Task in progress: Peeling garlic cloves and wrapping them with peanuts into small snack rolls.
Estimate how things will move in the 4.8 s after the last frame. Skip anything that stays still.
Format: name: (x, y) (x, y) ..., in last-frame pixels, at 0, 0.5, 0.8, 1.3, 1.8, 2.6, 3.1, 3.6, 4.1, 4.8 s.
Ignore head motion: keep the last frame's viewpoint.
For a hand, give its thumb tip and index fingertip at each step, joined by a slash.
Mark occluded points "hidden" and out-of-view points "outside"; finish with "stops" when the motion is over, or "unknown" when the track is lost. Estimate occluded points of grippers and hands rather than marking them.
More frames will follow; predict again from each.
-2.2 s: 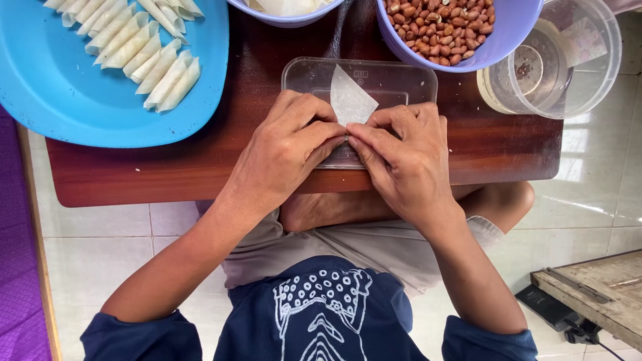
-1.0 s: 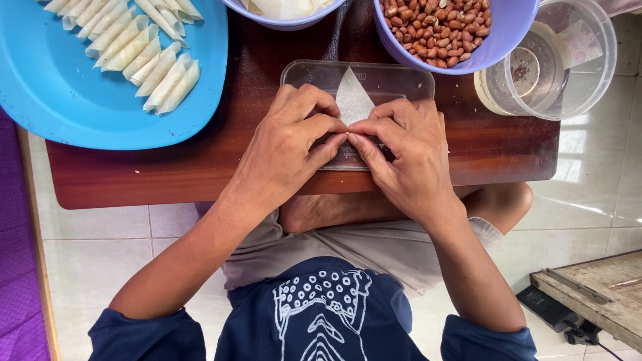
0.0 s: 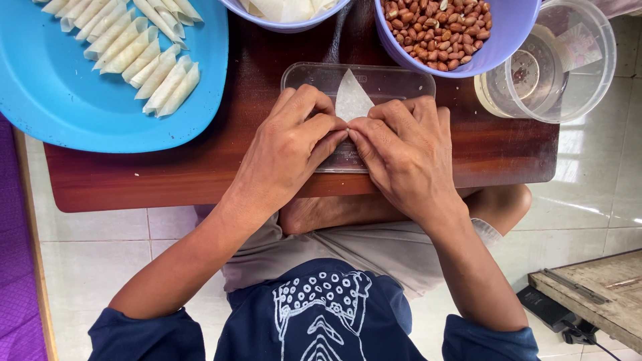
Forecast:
left hand: (342, 133)/(341, 129) (340, 133)/(339, 121) (338, 130)/(337, 124) (340, 129)/(338, 123) (340, 126)/(339, 117) (340, 135)/(340, 127) (342, 130)/(341, 121) (340, 126)/(335, 119) (338, 125)/(333, 119) (333, 109)/(328, 94)
right hand: (353, 129)/(352, 119) (355, 131)/(351, 122) (353, 133)/(355, 121) (356, 131)/(356, 121) (358, 125)/(354, 118) (358, 133)/(353, 125) (359, 126)/(354, 118) (359, 118)/(351, 113) (356, 117)/(346, 105) (351, 113)/(345, 102)

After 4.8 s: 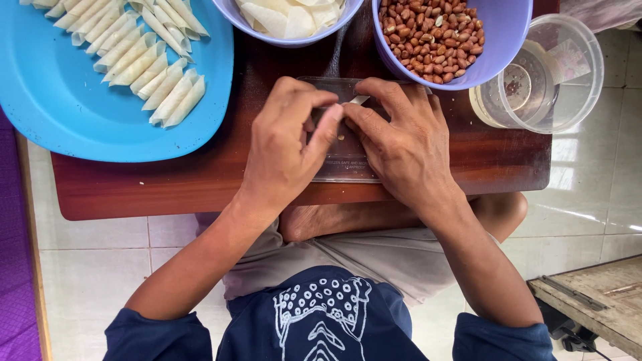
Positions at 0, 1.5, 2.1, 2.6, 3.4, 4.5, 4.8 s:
thin white pastry wrapper (small snack roll): (351, 103) (312, 136) (226, 148) outside outside outside outside
left hand: (338, 113)/(333, 99) (306, 153)/(300, 143) (212, 177)/(176, 176) (67, 20)/(49, 9) outside (209, 28)/(208, 27) (239, 60)/(243, 49)
right hand: (354, 117)/(348, 107) (315, 153)/(309, 143) (207, 172)/(191, 171) outside outside outside (288, 32)/outside

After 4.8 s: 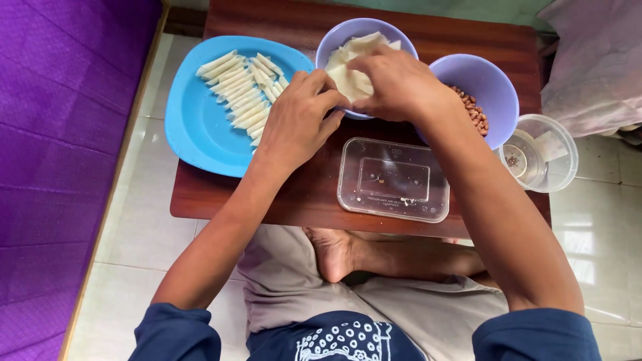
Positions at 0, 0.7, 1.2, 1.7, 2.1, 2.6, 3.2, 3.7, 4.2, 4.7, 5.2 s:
thin white pastry wrapper: hidden (372, 26) (380, 27) (352, 14) (367, 52) (399, 41) (436, 42) (401, 64) (406, 52) (398, 58) (410, 61)
left hand: (337, 114)/(343, 106) (341, 36)/(350, 15) (366, 53)/(379, 7) (353, 19)/outside (370, 54)/(367, 44) (403, 29)/(391, 46) (404, 38)/(412, 37) (407, 80)/(414, 28) (403, 60)/(406, 22) (405, 72)/(402, 24) (396, 58)/(400, 52)
right hand: (361, 105)/(353, 66) (386, 40)/(389, 45) (400, 42)/(390, 38) (389, 62)/(375, 50) (381, 44)/(375, 34) (405, 38)/(404, 34) (489, 29)/(452, 48) (411, 91)/(423, 70) (420, 65)/(431, 37) (413, 75)/(415, 57) (423, 65)/(424, 60)

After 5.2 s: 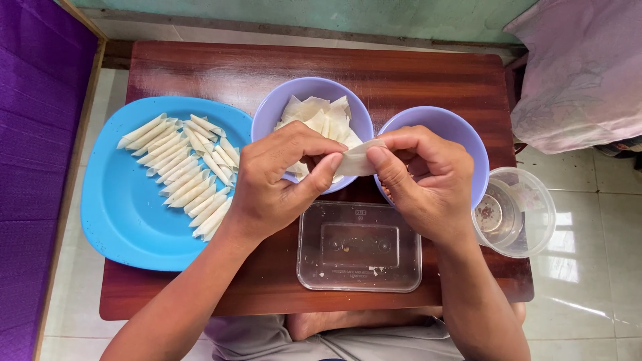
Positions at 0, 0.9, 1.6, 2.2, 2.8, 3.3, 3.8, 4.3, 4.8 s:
thin white pastry wrapper: (356, 159) (349, 172) (352, 163) (344, 159) (346, 162) (343, 168) (330, 166) (342, 166) (343, 164)
left hand: (336, 161)/(341, 157) (347, 175)/(345, 166) (341, 169)/(346, 163) (346, 173)/(342, 162) (341, 161)/(339, 155) (343, 160)/(339, 155) (347, 167)/(341, 162) (348, 175)/(344, 161) (345, 167)/(340, 157)
right hand: (374, 158)/(374, 152) (355, 162)/(357, 148) (350, 174)/(347, 147) (361, 161)/(357, 147) (352, 169)/(357, 135) (356, 165)/(361, 134) (349, 184)/(354, 131) (364, 164)/(378, 122) (366, 163)/(382, 121)

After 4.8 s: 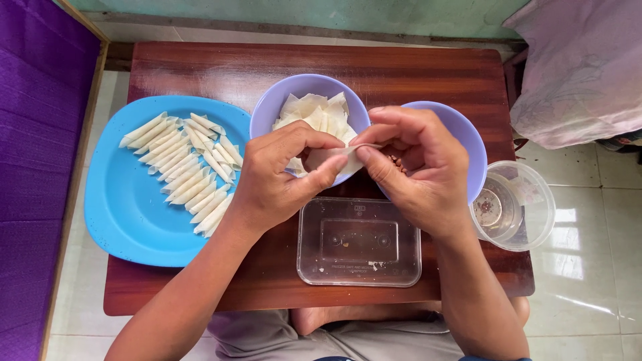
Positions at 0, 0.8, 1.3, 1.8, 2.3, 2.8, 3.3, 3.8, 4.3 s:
thin white pastry wrapper: (339, 159) (341, 160) (342, 160) (355, 152) (362, 146) (334, 156) (345, 151) (354, 148) (342, 164)
left hand: (341, 163)/(335, 153) (336, 159)/(334, 157) (338, 160)/(334, 158) (337, 157)/(338, 143) (331, 158)/(339, 140) (345, 166)/(338, 155) (339, 156)/(337, 146) (342, 161)/(337, 151) (331, 153)/(326, 149)
right hand: (362, 158)/(376, 116) (363, 157)/(370, 115) (365, 161)/(371, 111) (365, 148)/(365, 136) (377, 145)/(379, 135) (349, 166)/(361, 154) (350, 162)/(360, 149) (368, 149)/(370, 125) (351, 178)/(357, 175)

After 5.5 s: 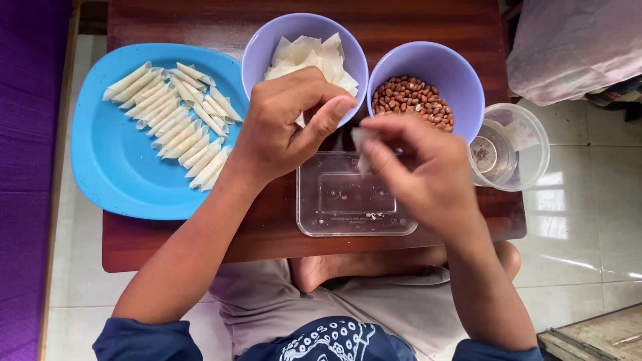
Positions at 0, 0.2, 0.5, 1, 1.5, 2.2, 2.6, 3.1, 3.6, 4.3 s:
thin white pastry wrapper: (363, 145) (372, 115) (356, 112) (394, 88) (378, 106) (372, 151) (377, 170) (384, 179) (389, 184) (367, 199)
left hand: (349, 103)/(346, 109) (362, 118)/(364, 86) (356, 104)/(361, 89) (357, 112)/(358, 107) (360, 115)/(352, 110) (368, 128)/(354, 133) (378, 139)/(370, 155) (384, 167)/(383, 168) (369, 173)/(355, 182) (346, 207)/(346, 187)
right hand: (367, 152)/(363, 125) (389, 107)/(388, 87) (371, 112)/(374, 103) (418, 79)/(417, 73) (384, 117)/(403, 79) (383, 153)/(403, 126) (380, 177)/(406, 151) (375, 184)/(406, 155) (408, 186)/(416, 183) (382, 202)/(375, 187)

